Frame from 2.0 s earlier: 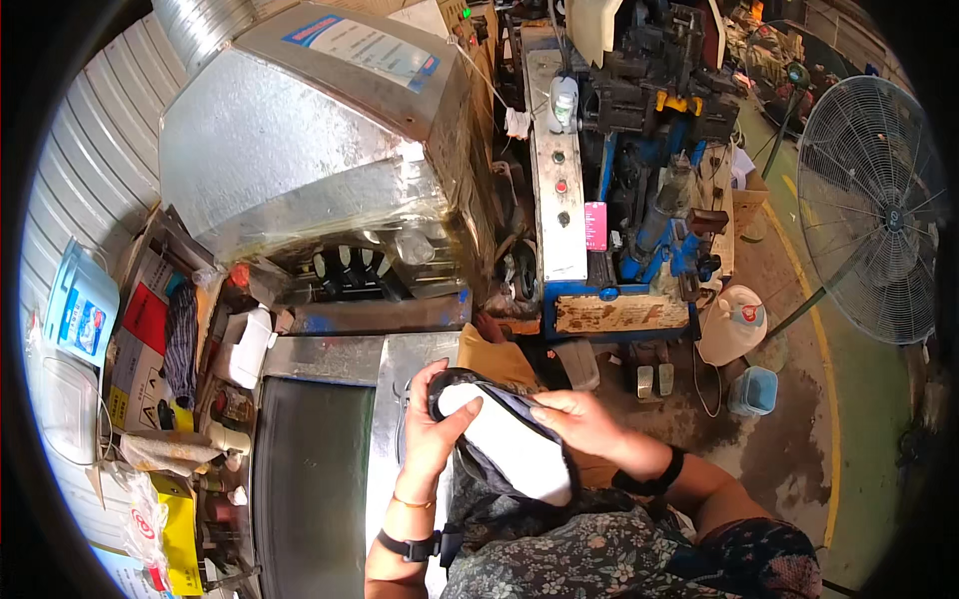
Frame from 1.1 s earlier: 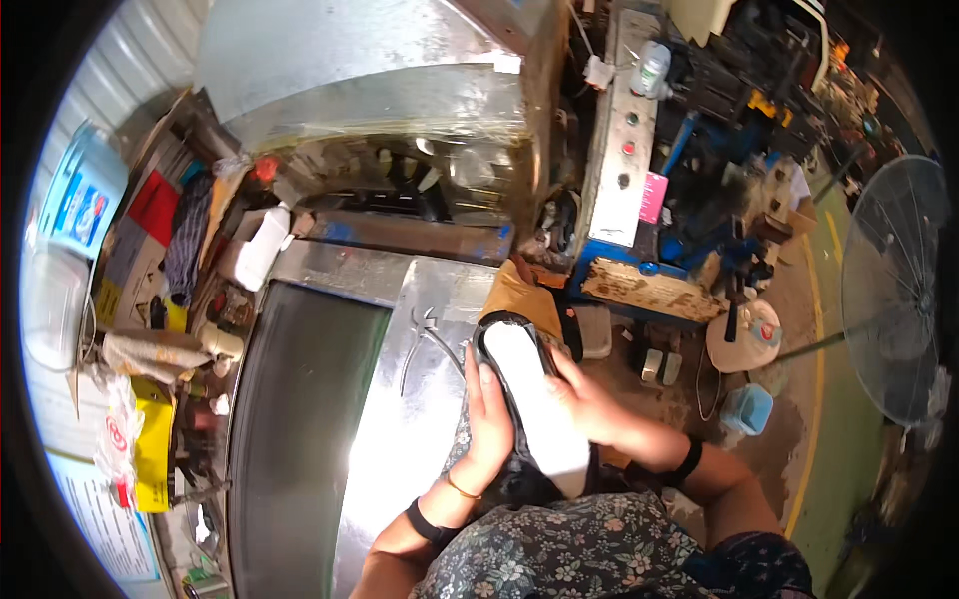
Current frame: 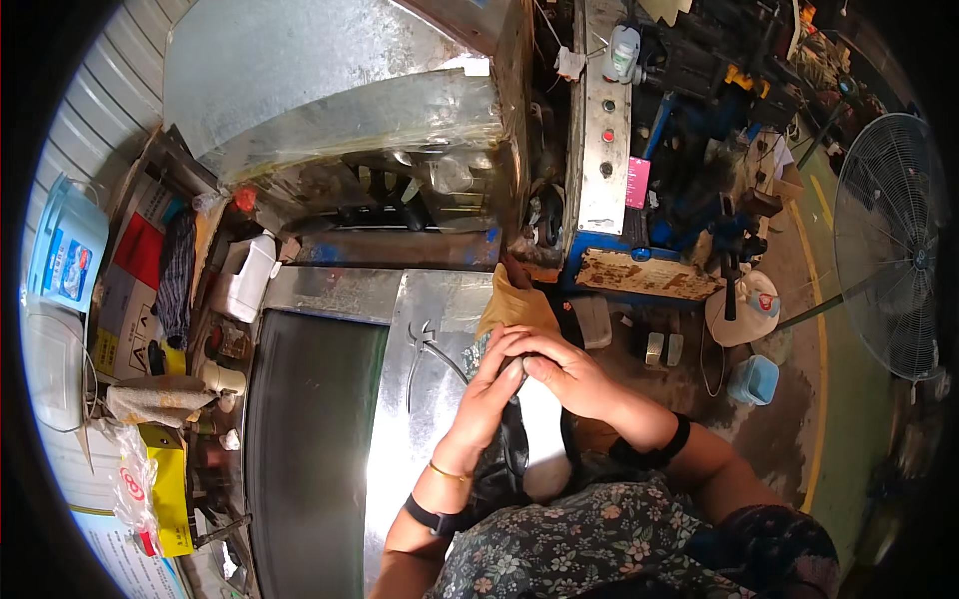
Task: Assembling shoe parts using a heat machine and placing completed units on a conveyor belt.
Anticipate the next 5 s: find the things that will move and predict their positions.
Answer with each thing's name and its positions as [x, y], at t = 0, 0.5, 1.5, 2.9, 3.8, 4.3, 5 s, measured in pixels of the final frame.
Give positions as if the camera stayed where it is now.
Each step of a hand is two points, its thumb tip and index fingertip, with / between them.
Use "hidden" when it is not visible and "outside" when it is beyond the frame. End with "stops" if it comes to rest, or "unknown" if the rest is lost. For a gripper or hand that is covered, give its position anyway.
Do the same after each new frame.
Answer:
black shoe with white insole: [536, 424] [530, 432] [483, 224] [434, 216] stops
left hand: [523, 373]/[518, 338] [539, 409]/[517, 337] [471, 362]/[452, 343] unknown
right hand: [526, 366]/[509, 349] [544, 383]/[524, 345] [492, 241]/[519, 223] [704, 297]/[713, 299] stops

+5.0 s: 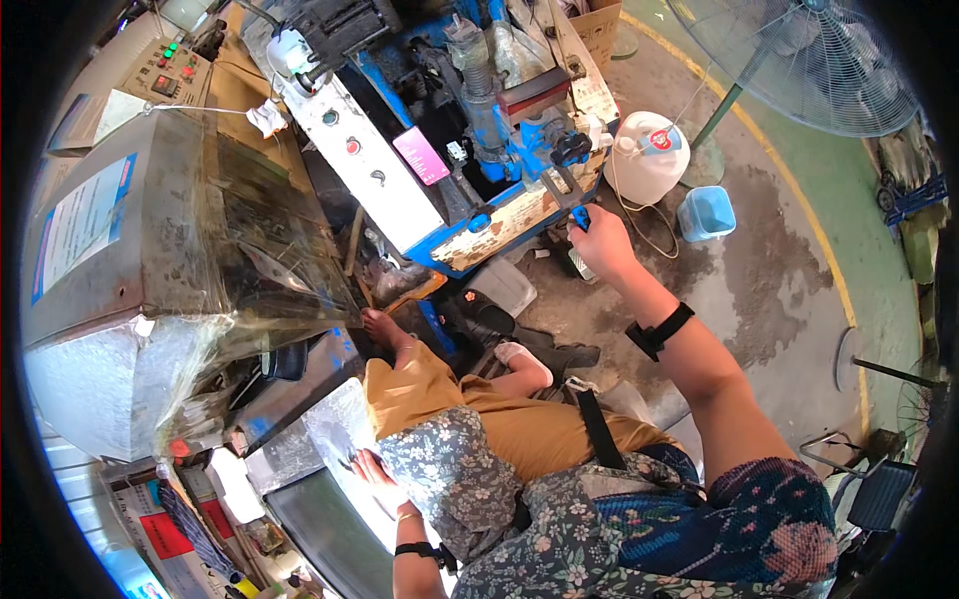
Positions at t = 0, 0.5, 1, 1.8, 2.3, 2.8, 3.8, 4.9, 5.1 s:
black shoe with white insole: hidden hidden hidden outside outside outside [449, 513] [430, 496] [413, 513]
left hand: [383, 465]/[364, 451] [400, 452]/[384, 433] [435, 442]/[424, 420] [400, 446]/[376, 437] outside outside [439, 503]/[375, 492] [378, 505]/[373, 476] [390, 510]/[376, 503]
right hand: [571, 228]/[582, 224] [572, 227]/[581, 218] [574, 227]/[584, 222] [598, 196]/[604, 192] [499, 227]/[505, 222] [492, 386]/[489, 381] [463, 494]/[432, 472] [437, 486]/[432, 441] [429, 520]/[425, 465]

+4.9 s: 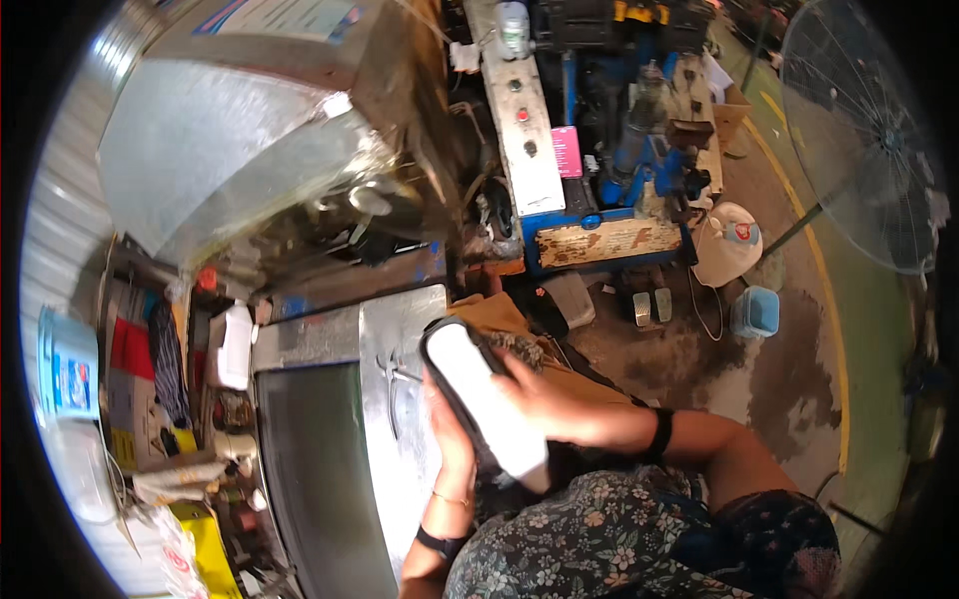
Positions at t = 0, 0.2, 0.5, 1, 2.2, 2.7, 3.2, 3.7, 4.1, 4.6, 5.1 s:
black shoe with white insole: [479, 401] [451, 415] [463, 398] [493, 403] [405, 459] [294, 299] [339, 268] stops
small white sock: [253, 502] [253, 502] [253, 502] [253, 502] [253, 502] [253, 502] [253, 502] [253, 502] [258, 499] [250, 459] [343, 427]
left hand: [426, 388]/[430, 364] [424, 407]/[409, 399] [447, 430]/[417, 403] [434, 365]/[447, 341] [358, 440]/[372, 434] [293, 310]/[269, 301] [333, 363]/[316, 361] [288, 491]/[276, 505] [270, 504]/[264, 512] [304, 486]/[294, 463] [371, 443]/[380, 419]
right hand: [493, 392]/[499, 358] [468, 422]/[484, 375] [477, 425]/[487, 371] [487, 357]/[474, 325] [422, 469]/[391, 448] [449, 389]/[438, 383] [460, 373]/[452, 373] [405, 491]/[377, 471] [404, 504]/[383, 490] [402, 502]/[372, 489] [419, 396]/[411, 390]

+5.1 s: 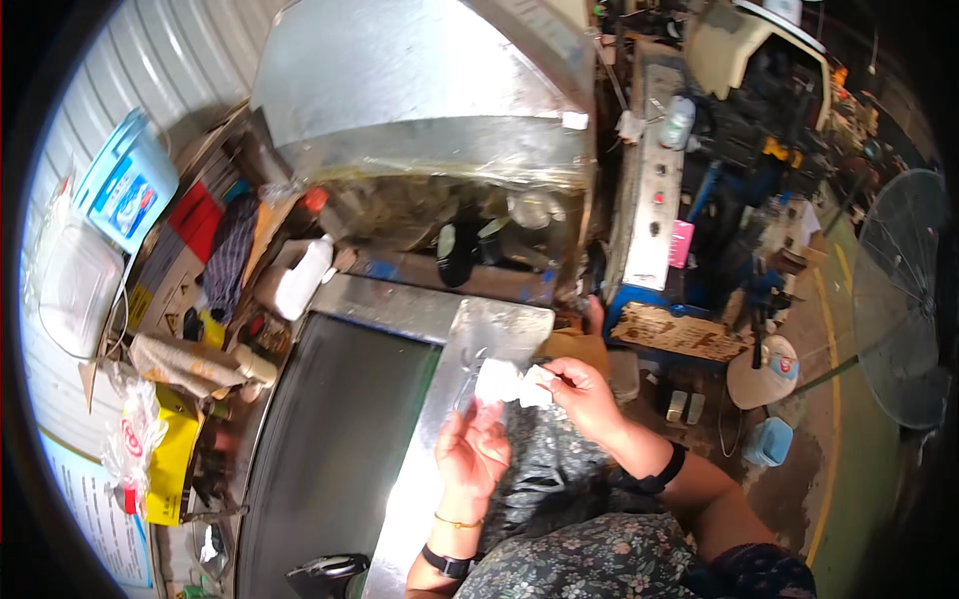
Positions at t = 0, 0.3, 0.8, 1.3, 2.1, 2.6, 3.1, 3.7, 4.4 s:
small white sock: [512, 383] [608, 412] [665, 378] [676, 338] [660, 337] [652, 269] [600, 246] [589, 282] [600, 295]
left hand: [467, 419]/[483, 400] [587, 424]/[583, 391] [617, 401]/[623, 356] [640, 381]/[633, 356] [586, 335]/[634, 326] [633, 291]/[629, 269] [594, 258]/[592, 257] [578, 302]/[572, 296] [595, 331]/[589, 332]
right hand: [534, 392]/[526, 384] [608, 407]/[593, 403] [643, 385]/[646, 378] [654, 353]/[655, 349] [642, 360]/[633, 348] [652, 277]/[654, 269] [611, 261]/[612, 255] [610, 291]/[610, 286] [611, 314]/[610, 310]

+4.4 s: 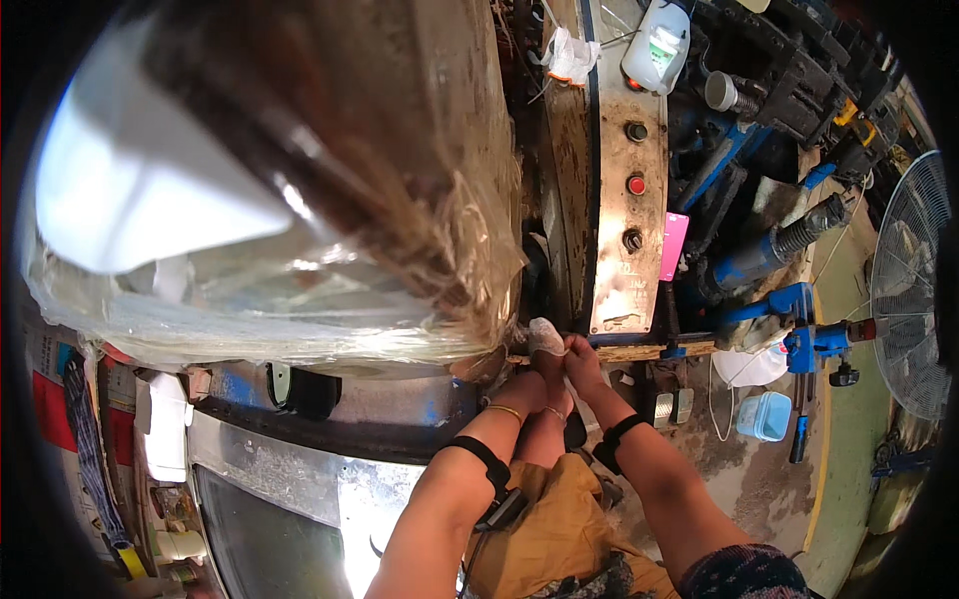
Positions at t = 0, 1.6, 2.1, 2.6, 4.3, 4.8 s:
small white sock: [545, 337] [527, 351] [527, 351] [527, 351] hidden hidden
left hand: [549, 393]/[540, 388] [496, 478]/[497, 464] outside outside outside outside
right hand: [567, 357]/[564, 352] [547, 427]/[560, 416] [647, 475]/[643, 481] [626, 549]/[621, 542] outside outside

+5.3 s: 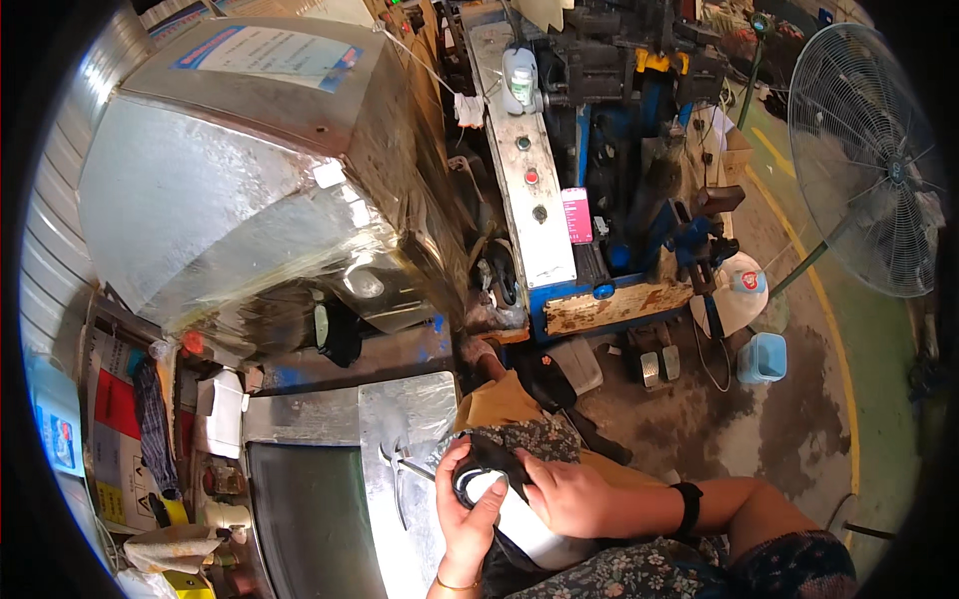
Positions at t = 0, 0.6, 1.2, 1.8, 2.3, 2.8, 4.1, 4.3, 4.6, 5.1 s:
black shoe with white insole: [512, 502] [532, 503] [501, 502] [499, 532] [490, 520] [480, 531] hidden hidden hidden hidden
left hand: [505, 485]/[468, 448] [508, 465]/[481, 419] [484, 522]/[454, 493] [453, 480]/[461, 447] [481, 493]/[474, 455] [514, 504]/[460, 427] [455, 469]/[423, 459] [442, 476]/[418, 465] [427, 467]/[399, 446] [392, 470]/[371, 450]
right hand: [522, 496]/[527, 454] [556, 507]/[551, 451] [520, 524]/[536, 462] [520, 495]/[515, 448] [478, 484]/[460, 470] [493, 486]/[465, 445] [402, 359]/[391, 349] [403, 394]/[393, 393] [383, 407]/[385, 404] [375, 440]/[382, 433]

